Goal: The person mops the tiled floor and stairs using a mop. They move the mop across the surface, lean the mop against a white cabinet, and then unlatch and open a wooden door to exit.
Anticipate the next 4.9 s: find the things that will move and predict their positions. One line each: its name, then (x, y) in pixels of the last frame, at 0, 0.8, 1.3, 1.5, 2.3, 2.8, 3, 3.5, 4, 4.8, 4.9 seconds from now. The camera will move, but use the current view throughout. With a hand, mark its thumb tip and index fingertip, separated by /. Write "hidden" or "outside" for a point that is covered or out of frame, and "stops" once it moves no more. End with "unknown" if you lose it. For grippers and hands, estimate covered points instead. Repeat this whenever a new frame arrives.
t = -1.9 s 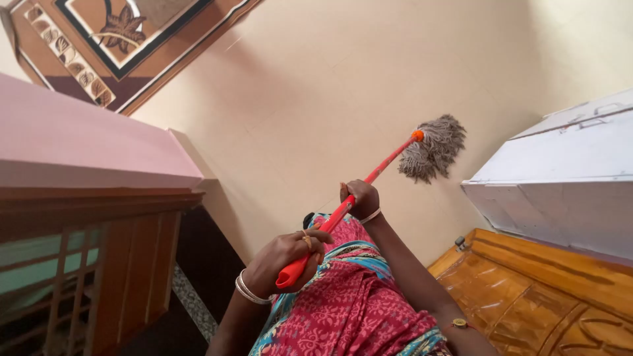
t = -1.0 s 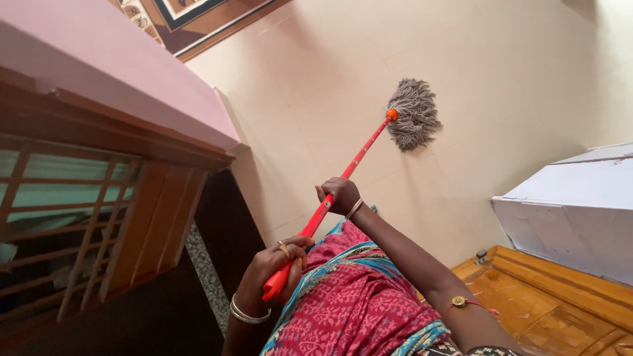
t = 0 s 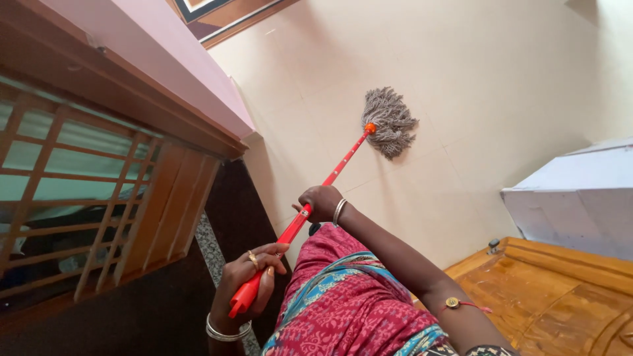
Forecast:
red-handled string mop: (340, 167) (395, 161) (432, 176) (445, 186) (438, 259) (410, 295) (392, 307) (373, 289) (354, 237) (286, 187) (273, 188)
left hand: (271, 269)/(278, 268) (348, 250)/(352, 250) (376, 262)/(379, 262) (386, 268)/(387, 269) (361, 313)/(365, 310) (321, 342)/(325, 342) outside (281, 355)/(280, 352) (261, 314)/(263, 312) (216, 292)/(217, 290) (206, 299)/(208, 297)
right hand: (295, 207)/(311, 209) (354, 183)/(361, 191) (387, 189)/(390, 197) (396, 197)/(400, 205) (406, 241)/(404, 252) (381, 270)/(379, 282) (361, 282)/(359, 294) (345, 266)/(344, 281) (318, 231)/(322, 244) (258, 209)/(270, 217) (248, 213)/(260, 221)

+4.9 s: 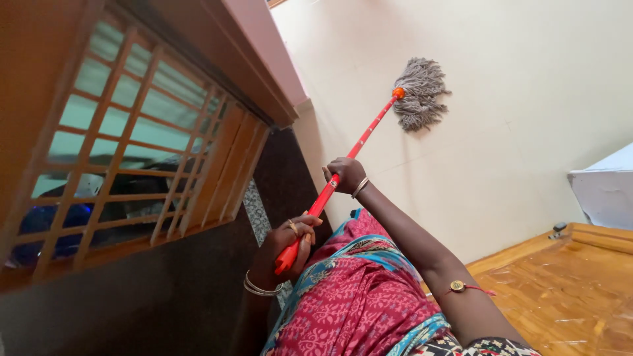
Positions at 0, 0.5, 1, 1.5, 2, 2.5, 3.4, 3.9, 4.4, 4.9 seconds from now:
red-handled string mop: (364, 137) (288, 179) (249, 210) (276, 205) (338, 189) (414, 191) (425, 265) (377, 311) outside (320, 353)
left hand: (308, 237)/(311, 235) (229, 294)/(227, 296) (169, 335)/(169, 330) (213, 341)/(216, 343) (272, 295)/(270, 300) (340, 259)/(343, 263) (339, 279)/(339, 280) (279, 337)/(282, 335) outside outside
right hand: (324, 169)/(335, 177) (267, 212)/(279, 214) (224, 251)/(240, 247) (251, 246)/(265, 244) (299, 216)/(311, 221) (366, 197)/(373, 207) (391, 233)/(387, 246) (348, 276)/(344, 287) (311, 321)/(309, 332) (299, 308)/(296, 318)

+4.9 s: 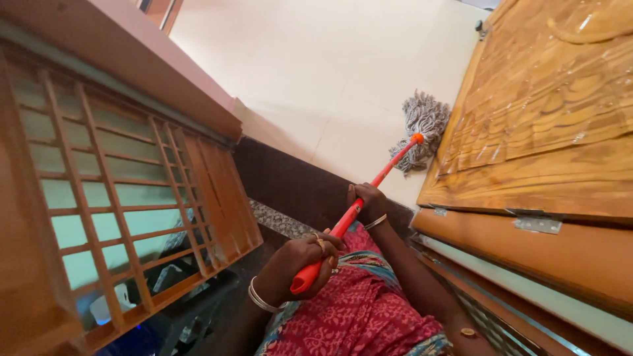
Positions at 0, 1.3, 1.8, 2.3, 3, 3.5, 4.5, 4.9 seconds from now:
red-handled string mop: (386, 170) (220, 216) (217, 235) (257, 248) (321, 282) (371, 248) (357, 346) outside
left hand: (329, 261)/(332, 260) (202, 342)/(201, 338) outside/(232, 350) outside outside outside outside outside
right hand: (350, 185)/(356, 197) (222, 244)/(234, 244) (231, 258)/(243, 257) (270, 277)/(279, 276) (308, 295)/(321, 296) (351, 247)/(359, 253) (337, 329)/(345, 342) outside

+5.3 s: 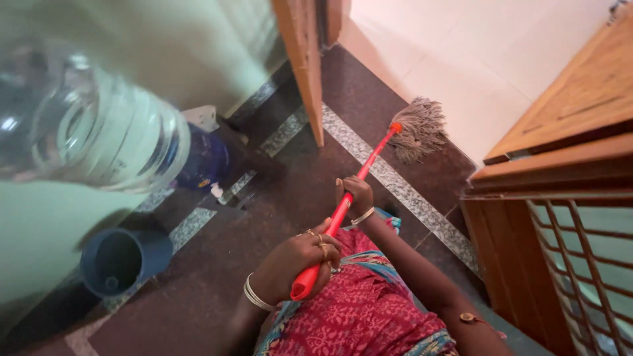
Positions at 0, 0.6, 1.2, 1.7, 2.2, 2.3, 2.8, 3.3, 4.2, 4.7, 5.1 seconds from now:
red-handled string mop: (369, 163) (315, 144) (338, 178) (390, 238) (444, 276) (451, 285) (430, 307) (349, 326) outside outside outside
left hand: (331, 268)/(333, 267) (328, 242)/(330, 240) (359, 293)/(358, 286) outside outside outside outside outside outside outside outside
right hand: (337, 178)/(343, 192) (301, 174)/(314, 179) (324, 201)/(334, 207) (365, 244)/(373, 253) (411, 265)/(417, 279) (416, 271)/(421, 285) (395, 296)/(401, 310) (321, 307)/(329, 319) (207, 353)/outside outside outside

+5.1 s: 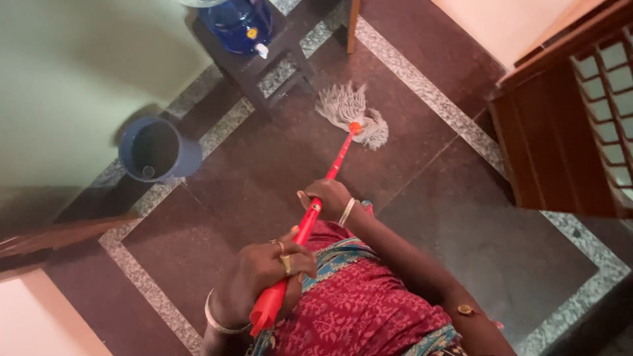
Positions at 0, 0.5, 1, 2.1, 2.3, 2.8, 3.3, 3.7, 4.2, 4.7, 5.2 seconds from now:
red-handled string mop: (337, 163) (413, 195) (457, 218) (312, 233) (277, 221) (220, 201) (211, 206) (236, 260) (272, 322) outside outside
left hand: (297, 277)/(308, 270) (371, 304)/(378, 298) (401, 313)/(401, 309) (185, 328)/(190, 327) (158, 323)/(156, 323) (111, 310)/(126, 308) (141, 323)/(146, 328) outside outside outside outside
right hand: (300, 196)/(315, 203) (366, 204)/(374, 216) (414, 215)/(416, 230) (272, 228)/(278, 245) (237, 223)/(246, 238) (189, 213)/(201, 224) (189, 222)/(204, 227) (223, 260)/(234, 265) (251, 311)/(264, 319) (314, 333)/(321, 344) (375, 320)/(373, 331)

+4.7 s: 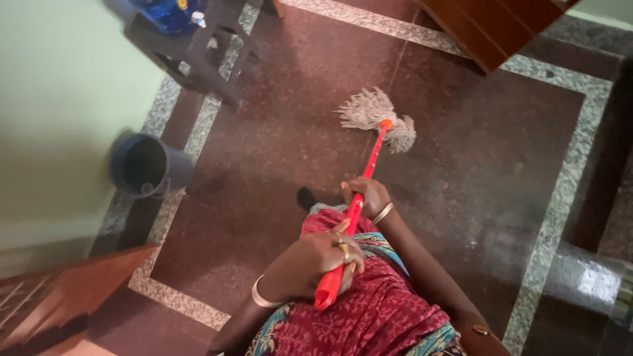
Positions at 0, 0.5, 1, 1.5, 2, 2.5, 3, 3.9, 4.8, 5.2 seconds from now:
red-handled string mop: (372, 163) (430, 160) (439, 163) (426, 151) (427, 134) (462, 126) (519, 120) (517, 162) (582, 110) (605, 90)
left hand: (352, 275)/(355, 269) (392, 244)/(396, 244) (389, 259)/(408, 232) (355, 211)/(378, 192) (370, 212)/(379, 181) (406, 193)/(418, 172) (465, 193)/(470, 168) (468, 241)/(469, 219) (549, 193)/(543, 172) (573, 170)/(565, 151)
right hand: (342, 185)/(353, 196) (396, 171)/(401, 184) (400, 174)/(403, 186) (390, 161)/(394, 174) (389, 153)/(394, 164) (416, 148)/(421, 158) (463, 146)/(470, 157) (460, 181)/(465, 194) (520, 154)/(516, 150) (541, 134)/(541, 135)

